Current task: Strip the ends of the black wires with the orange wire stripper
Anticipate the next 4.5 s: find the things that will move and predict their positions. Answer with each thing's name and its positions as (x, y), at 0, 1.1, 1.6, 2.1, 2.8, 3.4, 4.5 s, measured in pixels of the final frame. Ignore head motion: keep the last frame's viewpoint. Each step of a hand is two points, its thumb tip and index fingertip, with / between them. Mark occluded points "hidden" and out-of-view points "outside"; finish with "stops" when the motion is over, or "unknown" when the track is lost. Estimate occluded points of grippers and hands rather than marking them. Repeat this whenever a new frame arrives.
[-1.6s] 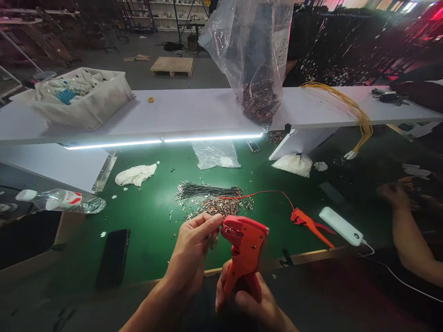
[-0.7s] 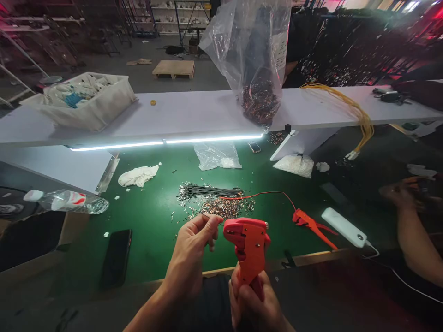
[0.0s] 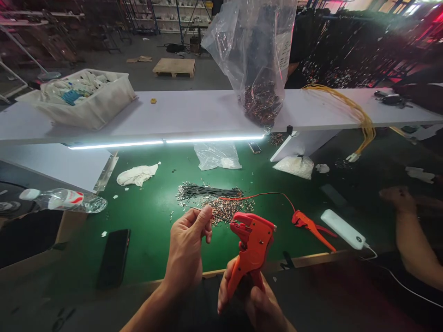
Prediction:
short black wire with metal terminal: (206, 213) (209, 213) (218, 218) (219, 219) (208, 210) (200, 210) (207, 223)
left hand: (214, 208)/(210, 224) (220, 208)/(212, 225) (222, 206)/(214, 222) (223, 208)/(212, 224) (220, 203)/(213, 219) (213, 206)/(212, 222) (216, 220)/(225, 222)
right hand: (255, 290)/(229, 277) (251, 299)/(226, 279) (252, 294)/(225, 280) (249, 285)/(224, 273) (246, 292)/(223, 273) (244, 290)/(225, 275) (250, 300)/(228, 284)

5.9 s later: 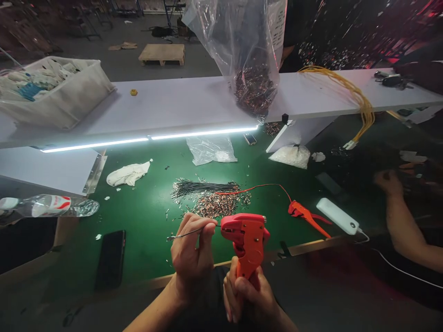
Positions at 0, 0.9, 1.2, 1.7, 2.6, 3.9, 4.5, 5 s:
orange wire stripper: (250, 251) (250, 225) (255, 236) (249, 226) (264, 219) (249, 202) (234, 211) (232, 214)
short black wire with metal terminal: (195, 231) (203, 226) (198, 236) (207, 217) (201, 230) (216, 212) (216, 214) (218, 217)
left hand: (209, 225)/(216, 228) (209, 225)/(204, 243) (208, 239)/(198, 256) (207, 205)/(206, 223) (209, 232)/(206, 247) (219, 212)/(220, 213) (217, 214)/(218, 213) (221, 217)/(219, 219)
right hand: (237, 280)/(233, 291) (243, 236)/(245, 239) (248, 241)/(250, 250) (240, 251)/(233, 244) (262, 230)/(262, 230) (239, 212)/(238, 208) (229, 224)/(224, 220) (229, 226)/(224, 225)

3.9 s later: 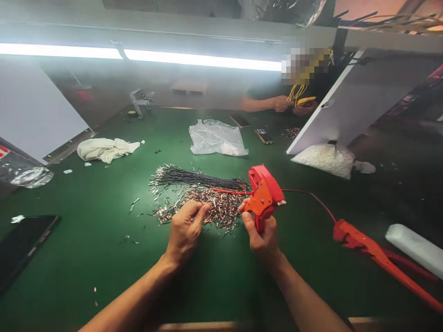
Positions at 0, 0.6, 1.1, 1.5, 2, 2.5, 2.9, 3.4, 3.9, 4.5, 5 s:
orange wire stripper: (262, 198) (232, 202) (229, 209) (241, 204) (232, 201) (230, 205) (233, 204) (231, 203) (241, 200) stops
short black wire with metal terminal: (203, 207) (201, 210) (204, 214) (201, 210) (180, 205) (209, 224) (211, 211) (213, 212) (188, 192) (213, 220) (190, 220)
left hand: (207, 206)/(209, 212) (202, 206)/(205, 210) (208, 212)/(204, 219) (205, 208)/(202, 216) (189, 199)/(188, 207) (210, 213)/(204, 220) (221, 229)/(215, 235) (221, 225)/(214, 235) (203, 208)/(202, 216) (221, 225)/(217, 226) (205, 221)/(201, 220)
right hand: (243, 214)/(241, 208) (220, 227)/(212, 220) (220, 233)/(210, 229) (229, 223)/(220, 224) (220, 221)/(215, 220) (213, 237)/(216, 224) (218, 236)/(219, 229) (220, 234)/(220, 231) (227, 229)/(228, 218) (219, 231)/(221, 221) (228, 226)/(223, 219)

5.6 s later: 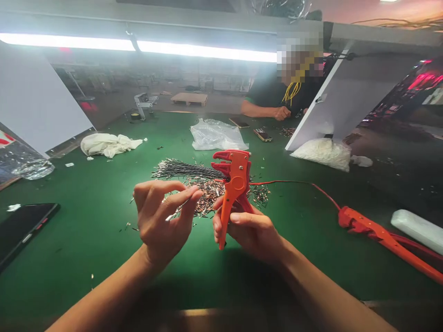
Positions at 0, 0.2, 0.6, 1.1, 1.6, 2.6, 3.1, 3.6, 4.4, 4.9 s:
orange wire stripper: (236, 186) (229, 195) (233, 186) (235, 183) (234, 185) (229, 193) (232, 192) (235, 185) (237, 199) (249, 186)
short black wire with metal terminal: (187, 200) (198, 222) (235, 253) (236, 245) (234, 248) (237, 262) (240, 266) (232, 258) (199, 234) (190, 208)
left hand: (196, 193)/(198, 196) (200, 201)/(203, 202) (231, 247)/(238, 252) (229, 231)/(236, 240) (229, 235)/(231, 243) (229, 240)/(230, 250) (231, 244)/(232, 253) (230, 238)/(231, 247) (209, 210)/(213, 213) (200, 202)/(204, 212)
right hand: (233, 217)/(220, 206) (230, 240)/(208, 218) (234, 231)/(214, 199) (237, 230)/(218, 196) (237, 232)/(213, 199) (237, 240)/(211, 209) (240, 242)/(214, 218) (240, 239)/(215, 203) (219, 240)/(214, 225) (242, 208)/(231, 201)

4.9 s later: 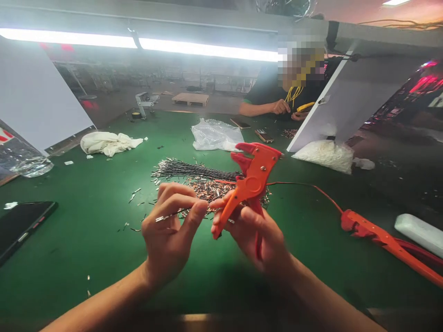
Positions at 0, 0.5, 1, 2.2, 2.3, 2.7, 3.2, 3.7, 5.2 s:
orange wire stripper: (251, 187) (257, 181) (258, 183) (232, 200) (234, 199) (232, 202) (229, 205) (230, 200) (246, 185)
short black wire with metal terminal: (190, 209) (206, 211) (210, 211) hidden hidden hidden hidden hidden (211, 223)
left hand: (201, 203)/(205, 213) (216, 210)/(217, 223) (225, 217)/(230, 212) (210, 207)/(211, 196) (215, 214)/(215, 201) (216, 228)/(221, 210) (212, 227)/(217, 215) (208, 217)/(216, 206) (230, 228)/(225, 223)
right hand: (244, 211)/(233, 203) (238, 209)/(238, 202) (234, 209)/(237, 206) (227, 238)/(216, 222) (227, 237)/(218, 223) (221, 243)/(213, 244) (218, 236)/(213, 257) (222, 220)/(224, 244) (228, 210)/(230, 209)

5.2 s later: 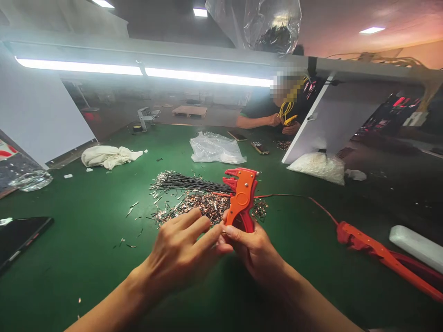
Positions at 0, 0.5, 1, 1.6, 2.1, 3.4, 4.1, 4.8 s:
orange wire stripper: (242, 200) (244, 200) (247, 199) (250, 194) (230, 216) (231, 221) (229, 219) (224, 225)
short black wire with metal terminal: (208, 239) (210, 235) (214, 229) (211, 223) (174, 192) (187, 205) (184, 208) (182, 209)
right hand: (225, 226)/(226, 224) (228, 227)/(228, 222) (229, 224)/(229, 219) (236, 222)/(232, 215) (231, 254)/(215, 247) (225, 256)/(218, 256) (220, 244)/(230, 264) (229, 249)/(217, 263)

